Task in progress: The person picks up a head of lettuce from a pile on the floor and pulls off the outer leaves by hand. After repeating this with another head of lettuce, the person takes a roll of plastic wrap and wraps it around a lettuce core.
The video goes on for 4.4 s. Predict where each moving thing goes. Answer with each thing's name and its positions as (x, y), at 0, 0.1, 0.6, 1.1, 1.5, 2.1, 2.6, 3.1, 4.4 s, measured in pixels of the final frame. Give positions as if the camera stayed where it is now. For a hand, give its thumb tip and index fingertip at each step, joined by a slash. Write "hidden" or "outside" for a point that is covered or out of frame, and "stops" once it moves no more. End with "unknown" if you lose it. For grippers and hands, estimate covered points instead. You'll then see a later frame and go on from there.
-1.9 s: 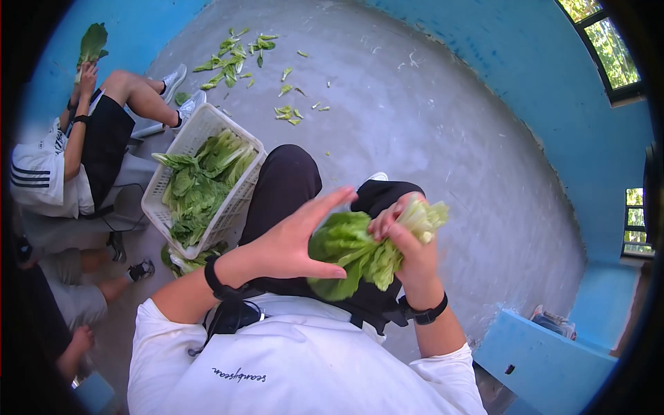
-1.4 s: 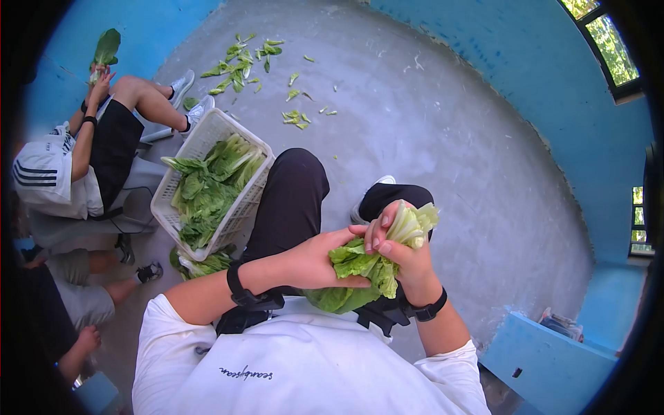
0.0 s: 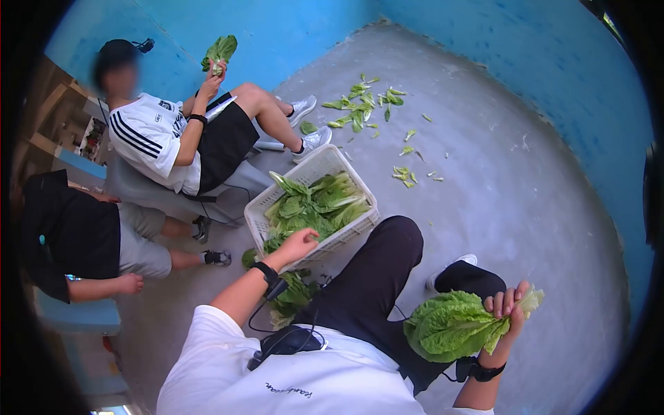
bunch of green lettuce leaves: (469, 323) (470, 318) (460, 293) (447, 282) (442, 287) (445, 302) (449, 312) (443, 307) (409, 288)
left hand: (317, 244)/(317, 237) (318, 251)/(319, 245) (325, 237)/(323, 228) (331, 244)/(330, 235) (325, 251)/(328, 235) (310, 239)/(308, 244) (304, 244)/(302, 240) (276, 247)/(268, 238) (280, 234)/(275, 237)
right hand: (519, 305)/(520, 297) (517, 300)/(519, 293) (498, 276)/(504, 274) (475, 266)/(487, 264) (478, 268)/(490, 264) (481, 282)/(492, 275) (484, 293)/(496, 281) (477, 285)/(490, 275) (431, 265)/(448, 256)

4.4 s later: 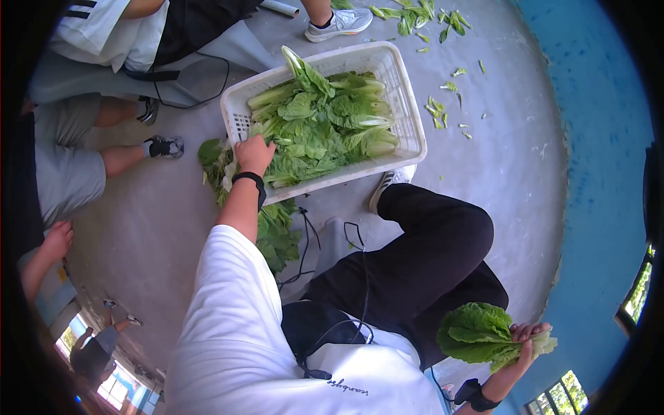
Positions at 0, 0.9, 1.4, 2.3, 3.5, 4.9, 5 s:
bunch of green lettuce leaves: (491, 336) (493, 350) (492, 354) (489, 348) (487, 344) (478, 320) (477, 320)
lettuce bundle with plastic-wrapped stems: (278, 164) (276, 202) (281, 200) (248, 215) (253, 216) hidden hidden
left hand: (272, 144)/(261, 146) (270, 179)/(269, 161) (281, 179)/(273, 157) (226, 196)/(217, 186) (313, 159)/(313, 144) (224, 155)/(231, 146) (230, 157)/(237, 150)
right hand: (529, 339)/(537, 329) (526, 353)/(535, 342) (524, 359)/(534, 346) (524, 353)/(533, 341) (528, 332)/(532, 318) (515, 314)/(514, 310) (514, 315)/(513, 310)

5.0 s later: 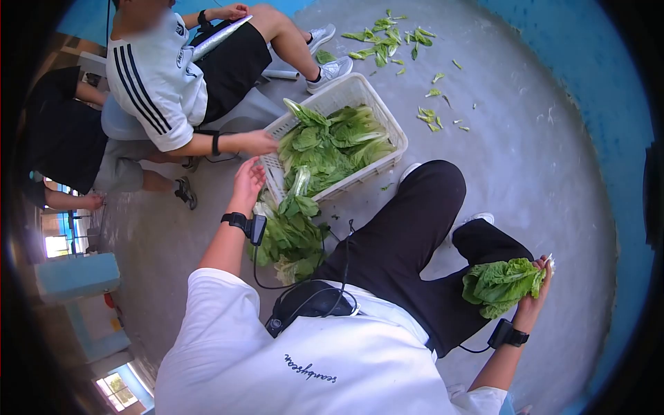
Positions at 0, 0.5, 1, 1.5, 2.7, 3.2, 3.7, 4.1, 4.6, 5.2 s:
bunch of green lettuce leaves: (506, 283) (507, 283) (506, 283) (507, 282) (486, 346) (497, 349) (486, 372) (480, 379) (526, 337) (540, 332)
roll of plastic wrap: (220, 37) (220, 37) (220, 37) (294, 146) (449, 199) (431, 194) (422, 212) (403, 220) (418, 205) (434, 251)
left hand: (251, 160)/(256, 158) (283, 159)/(285, 166) (370, 178)/(380, 177) (319, 145)/(329, 144) (471, 309)/(500, 248) (482, 305)/(500, 252) (467, 276)/(483, 264) (443, 306)/(465, 267) (475, 290)/(481, 242) (449, 340)/(491, 282)
right hand: (549, 263)/(545, 258) (549, 264)/(545, 257) (548, 264)/(545, 257) (549, 264)/(545, 257) (478, 329)/(493, 316) (487, 337)/(504, 324) (463, 377)/(485, 361) (461, 385)/(481, 372) (527, 328)/(539, 315) (535, 319)/(547, 309)

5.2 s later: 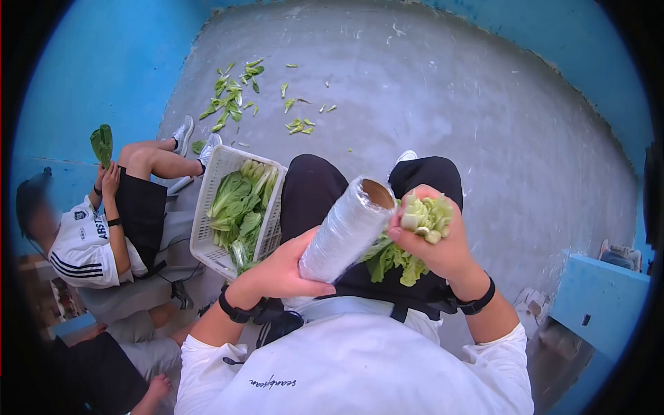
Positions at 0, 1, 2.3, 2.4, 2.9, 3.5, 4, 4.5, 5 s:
bunch of green lettuce leaves: (412, 237) (440, 243) (391, 234) (389, 235) (390, 248) (405, 249) (410, 245) (406, 251) (410, 237)
roll of plastic wrap: (343, 231) (320, 235) (294, 245) (297, 243) (303, 244) (304, 239) (301, 244) (304, 245) (294, 244)
left hand: (334, 294)/(344, 232) (321, 276)/(329, 243) (294, 267)/(310, 226) (292, 257)/(313, 223) (305, 259)/(316, 230) (317, 256)/(318, 219) (307, 261)/(316, 231) (306, 257)/(319, 221) (307, 257)/(309, 227)
right hand: (389, 233)/(400, 215) (430, 240)/(441, 221) (369, 246)/(375, 222) (368, 245)/(375, 222) (369, 261)/(372, 240) (382, 258)/(387, 241) (389, 254)/(394, 235) (384, 261)/(387, 239) (390, 245)/(395, 224)

